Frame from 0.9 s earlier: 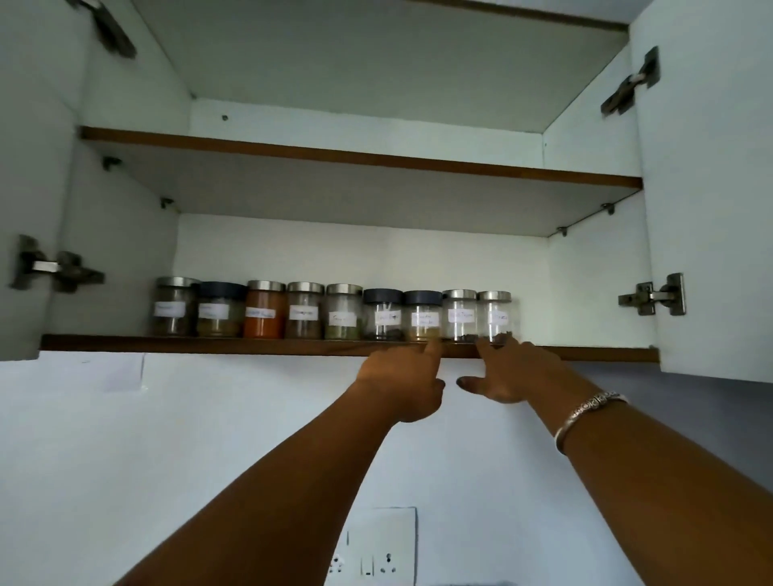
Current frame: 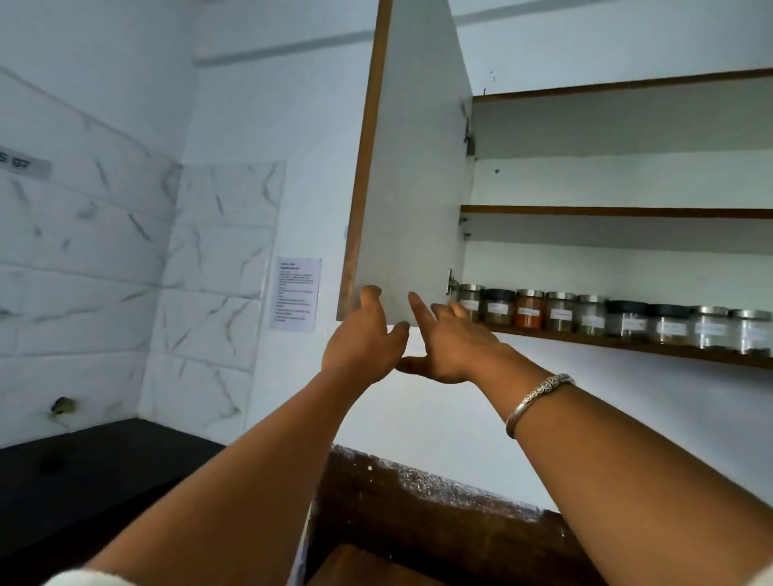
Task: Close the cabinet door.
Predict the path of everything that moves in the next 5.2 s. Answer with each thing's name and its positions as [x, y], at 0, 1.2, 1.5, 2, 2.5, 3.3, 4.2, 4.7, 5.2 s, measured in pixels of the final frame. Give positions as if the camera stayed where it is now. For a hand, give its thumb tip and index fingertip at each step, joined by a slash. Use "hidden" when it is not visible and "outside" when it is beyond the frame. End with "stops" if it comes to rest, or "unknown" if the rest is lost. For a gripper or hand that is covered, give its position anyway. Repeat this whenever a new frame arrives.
wood-grain cabinet door: [411, 163] [507, 176] [561, 204] [565, 239] [543, 259] [536, 246] stops
left hand: [401, 318]/[376, 287] [512, 317]/[493, 308] [641, 335]/[580, 265] [697, 349]/[685, 298] [675, 347]/[663, 305] [659, 375]/[656, 328] outside outside outside
right hand: [393, 359]/[411, 289] [499, 336]/[502, 306] [606, 344]/[614, 302] [664, 358]/[695, 309] [650, 354]/[677, 318] [640, 372]/[664, 328] outside outside outside

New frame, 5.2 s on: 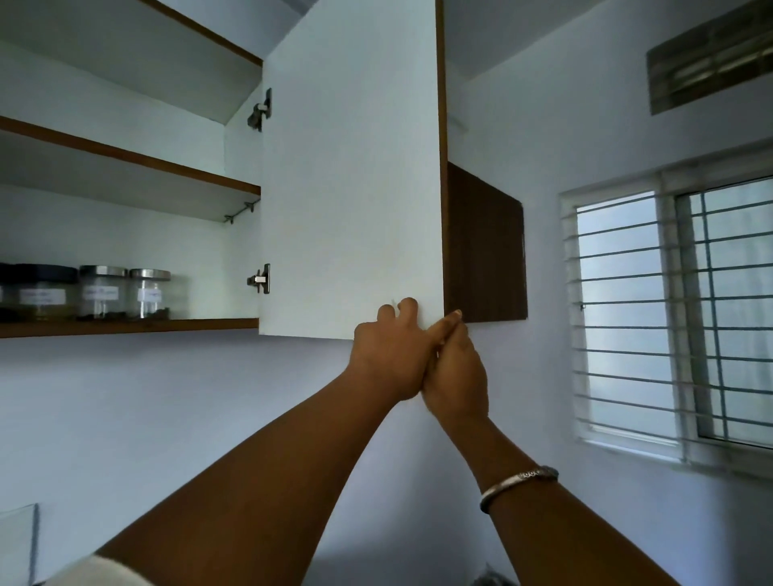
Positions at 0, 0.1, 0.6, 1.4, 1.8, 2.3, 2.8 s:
wood-grain cabinet door: [356, 169] [355, 171] [308, 148] [130, 165] [82, 171] [69, 189] [69, 189]
left hand: [431, 369]/[460, 298] [436, 358]/[459, 297] [331, 351]/[347, 303] outside outside outside outside
right hand: [428, 342]/[438, 320] [428, 338]/[435, 324] [312, 339]/[331, 312] outside outside outside outside

